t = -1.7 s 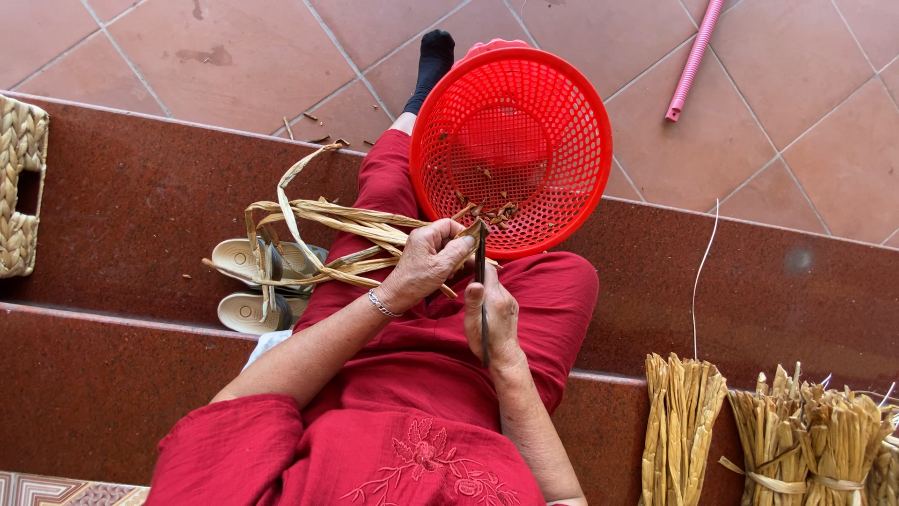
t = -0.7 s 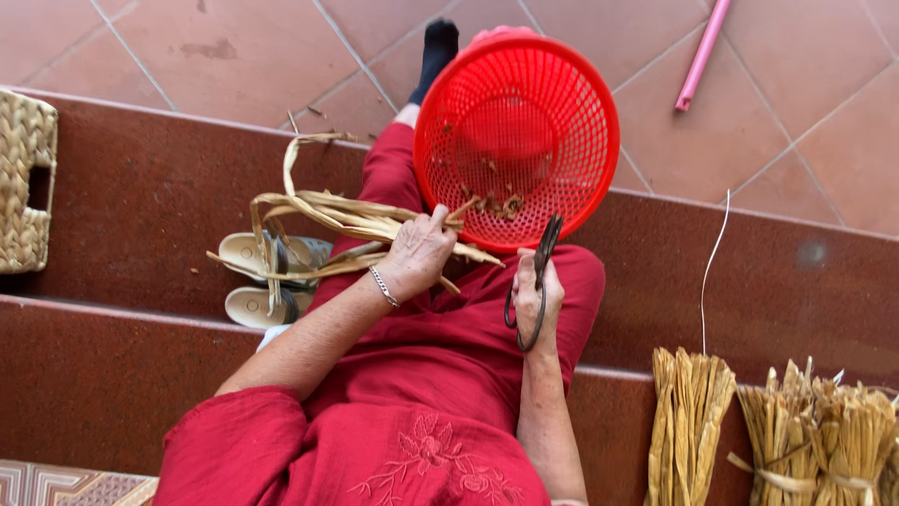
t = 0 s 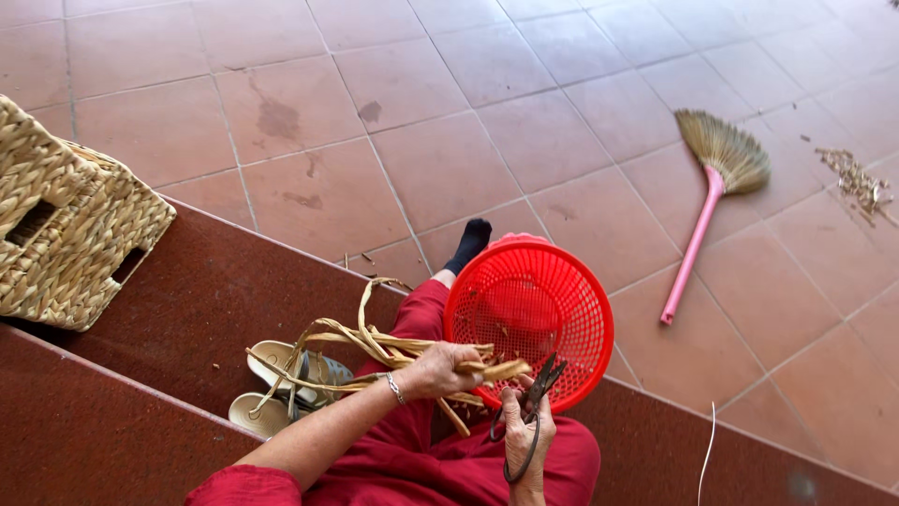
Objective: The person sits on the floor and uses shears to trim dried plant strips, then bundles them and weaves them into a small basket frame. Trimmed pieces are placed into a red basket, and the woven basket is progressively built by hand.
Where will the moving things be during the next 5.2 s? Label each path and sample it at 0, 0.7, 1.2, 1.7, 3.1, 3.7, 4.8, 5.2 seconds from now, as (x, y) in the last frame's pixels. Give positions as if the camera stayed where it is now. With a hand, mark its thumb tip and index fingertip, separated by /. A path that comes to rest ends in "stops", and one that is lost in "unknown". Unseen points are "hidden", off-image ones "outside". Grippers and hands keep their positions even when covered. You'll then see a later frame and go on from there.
black metal shears: (531, 408) (528, 392) (489, 401) (488, 407) (471, 427) (522, 409) (481, 409) (511, 407)
left hand: (479, 379)/(480, 372) (476, 374)/(478, 372) (477, 362)/(476, 362) (475, 371)/(472, 377) (463, 336)/(466, 333) (477, 393)/(470, 383) (474, 377)/(478, 371) (473, 370)/(478, 363)
right hand: (507, 392)/(518, 379) (510, 378)/(511, 366) (484, 394)/(474, 382) (480, 398)/(476, 387) (443, 436)/(456, 415) (505, 394)/(510, 382) (478, 403)/(469, 395) (505, 393)/(491, 397)

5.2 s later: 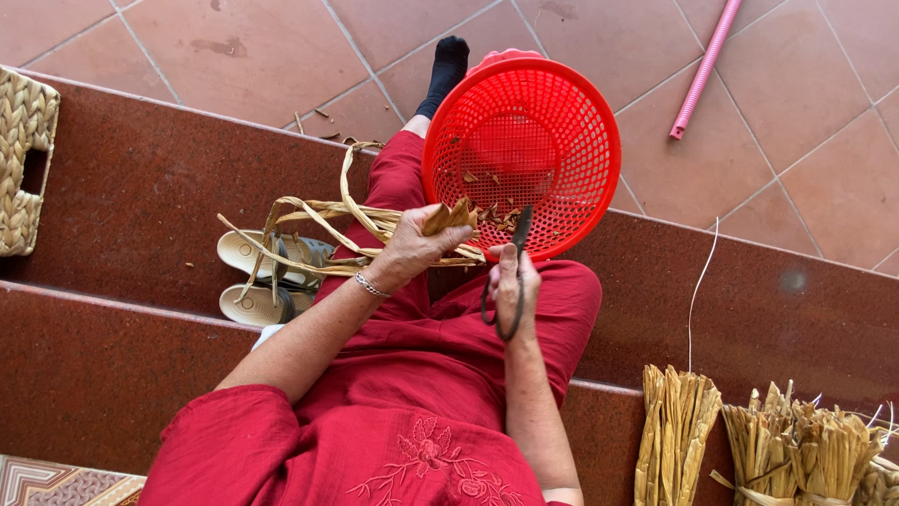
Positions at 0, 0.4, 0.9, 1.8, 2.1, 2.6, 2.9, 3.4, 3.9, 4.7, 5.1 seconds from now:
black metal shears: (513, 264) (506, 264) (521, 255) (480, 272) (480, 271) (517, 257) (487, 249) (508, 246) (491, 251) (468, 264) (468, 265)
left hand: (468, 233)/(473, 224) (466, 230)/(470, 220) (468, 251)/(462, 240) (465, 235)/(462, 236) (466, 239)/(464, 241) (450, 214)/(454, 210) (439, 207)/(440, 197) (471, 260)/(480, 240) (460, 227)/(459, 210) (456, 222)/(451, 223) (457, 226)/(450, 226)
right hand: (506, 251)/(491, 256) (483, 257)/(494, 245) (501, 250)/(502, 238) (473, 269)/(465, 266) (476, 270)/(468, 255) (486, 254)/(502, 244) (476, 265)/(485, 240) (486, 253)/(487, 236) (496, 238)/(470, 233) (463, 259)/(455, 252) (463, 262)/(456, 247)

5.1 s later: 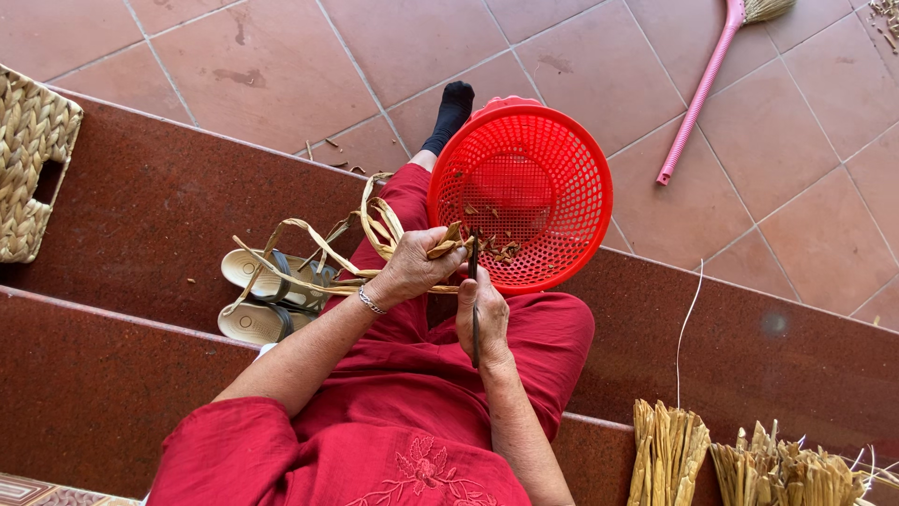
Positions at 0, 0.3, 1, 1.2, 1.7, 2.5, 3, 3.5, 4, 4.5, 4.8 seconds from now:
black metal shears: (473, 287) (492, 283) (523, 296) (537, 294) (548, 287) (505, 281) (489, 292) (488, 293) (492, 288) (561, 301) (560, 306)
thin bunch of dried plant strips: (377, 239) (378, 237) (369, 245) (382, 253) (396, 253) (392, 244) (384, 239) (387, 237) (390, 237) (389, 265) (380, 264)
left hand: (464, 250)/(458, 250) (466, 247)/(460, 245) (434, 262)/(434, 257) (446, 267)/(439, 263) (459, 285)/(461, 265) (480, 261)/(491, 249) (479, 254)/(483, 243) (479, 248)/(484, 245) (483, 258)/(486, 251) (455, 289)/(456, 284) (439, 287)/(440, 282)
right hand: (470, 283)/(461, 270) (495, 273)/(469, 278) (510, 280)/(507, 282) (523, 277)/(524, 274) (518, 275)/(535, 261) (490, 271)/(486, 266) (486, 284)/(472, 271) (484, 285)/(471, 282) (500, 282)/(476, 283) (577, 283)/(543, 282) (543, 289)/(540, 288)

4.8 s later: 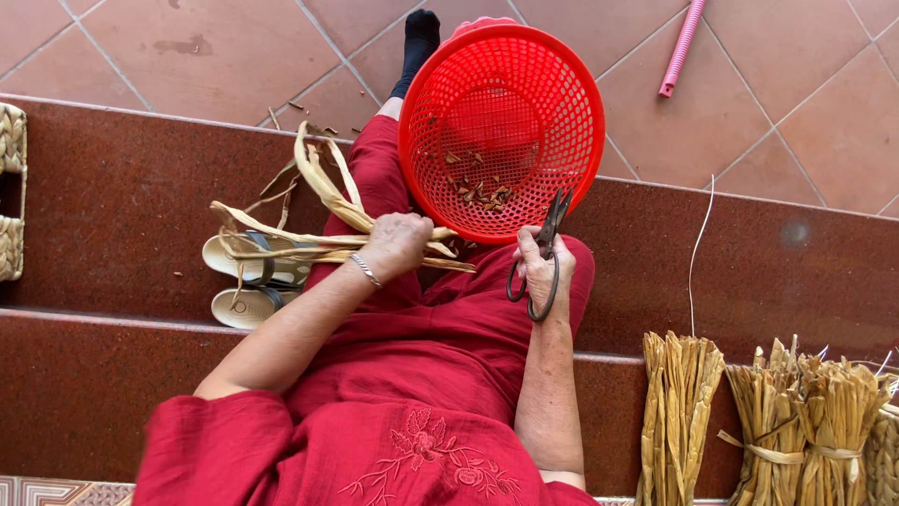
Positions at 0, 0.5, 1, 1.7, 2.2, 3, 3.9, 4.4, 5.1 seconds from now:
black metal shears: (544, 247) (543, 248) (546, 238) (527, 226) (523, 226) (472, 248) (476, 239) (504, 231) (498, 218)
thin bunch of dried plant strips: (351, 229) (342, 222) (350, 220) (385, 201) (376, 201) (352, 192) (351, 181) (366, 189) (379, 208)
left hand: (418, 244)/(418, 239) (410, 251)/(404, 241) (426, 240)/(422, 226) (468, 223)/(472, 214) (466, 223)/(472, 224) (453, 192)/(457, 183) (462, 192)/(461, 196) (476, 196)/(471, 175) (484, 236)/(481, 145)
right hand: (523, 231)/(521, 231) (522, 232)/(523, 229) (513, 229)/(528, 209) (489, 227)/(503, 201) (484, 229)/(496, 202) (458, 236)/(462, 208) (468, 229)/(463, 217) (467, 227)/(480, 195) (467, 220)/(488, 188)

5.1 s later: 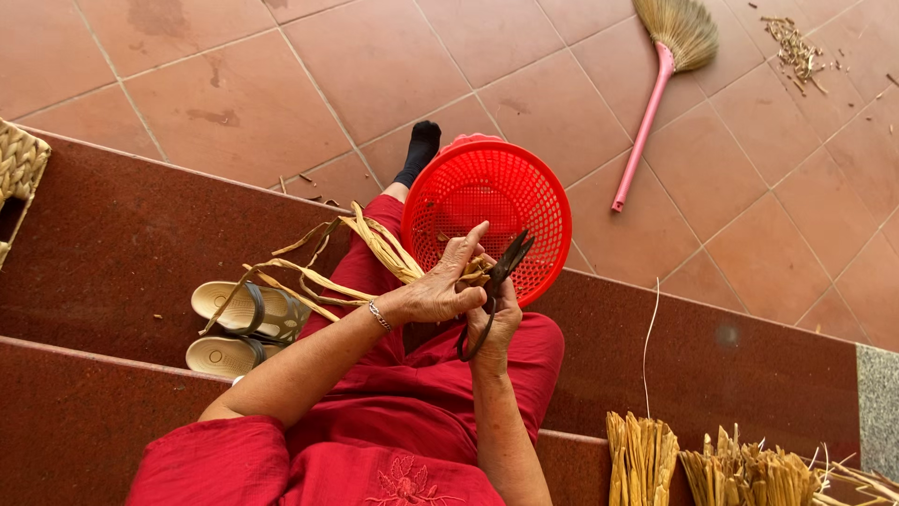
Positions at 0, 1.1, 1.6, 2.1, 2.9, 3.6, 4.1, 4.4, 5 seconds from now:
black metal shears: (492, 287) (613, 334) (632, 385) (605, 403) (611, 404) (637, 413) (693, 415) (694, 408) (620, 404)
thin bunch of dried plant strips: (393, 267) (477, 301) (485, 316) (465, 302) (462, 301) (506, 324) (531, 348) (563, 232) (592, 279)
left hand: (482, 298)/(483, 227) (412, 335)/(417, 288) (396, 228)/(403, 230) (374, 184)/(387, 179) (389, 185)/(401, 182) (446, 252)/(423, 220) (543, 368)/(559, 352) (565, 252)/(567, 246) (657, 188)/(665, 198)
right hand: (466, 285)/(484, 261) (616, 323)/(619, 309) (631, 377)/(634, 364) (605, 384)/(606, 372) (611, 384)/(611, 372) (623, 391)/(626, 383) (654, 392)/(661, 378) (657, 395)/(652, 369) (538, 403)/(527, 349)

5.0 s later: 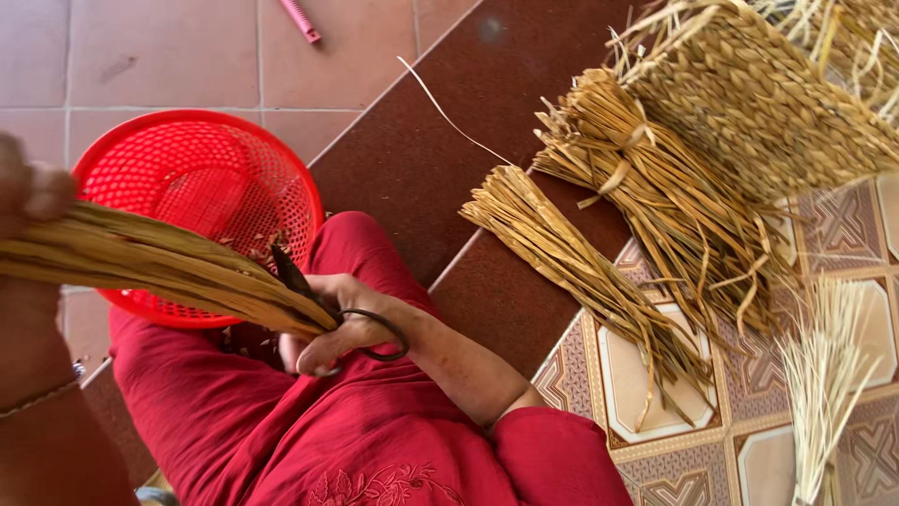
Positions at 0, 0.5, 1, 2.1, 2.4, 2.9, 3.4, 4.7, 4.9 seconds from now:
black metal shears: (330, 312) (579, 363) (517, 322) (507, 303) (507, 303) (507, 303) (507, 303) hidden hidden
thin bunch of dried plant strips: (155, 260) (419, 330) (417, 331) (408, 313) (408, 313) (413, 308) (423, 301) (273, 301) (271, 302)
untied bundle of dried plant strips: (579, 270) (579, 270) (579, 270) (568, 265) (569, 259) (573, 256) (543, 241) (183, 365) (180, 367)
left hand: outside (398, 273)/(408, 280) (434, 313)/(440, 316) (416, 285)/(421, 279) (414, 284)/(419, 280) (417, 283)/(423, 279) (427, 273)/(431, 267) (294, 301)/(310, 247) (295, 297)/(307, 251)
right hand: (313, 367)/(278, 326) (549, 353)/(540, 356) (501, 334)/(505, 306) (536, 257)/(539, 257) (557, 242)/(560, 240) (533, 269)/(563, 214) (516, 238)/(529, 220) (338, 282)/(338, 271) (338, 280)/(338, 274)

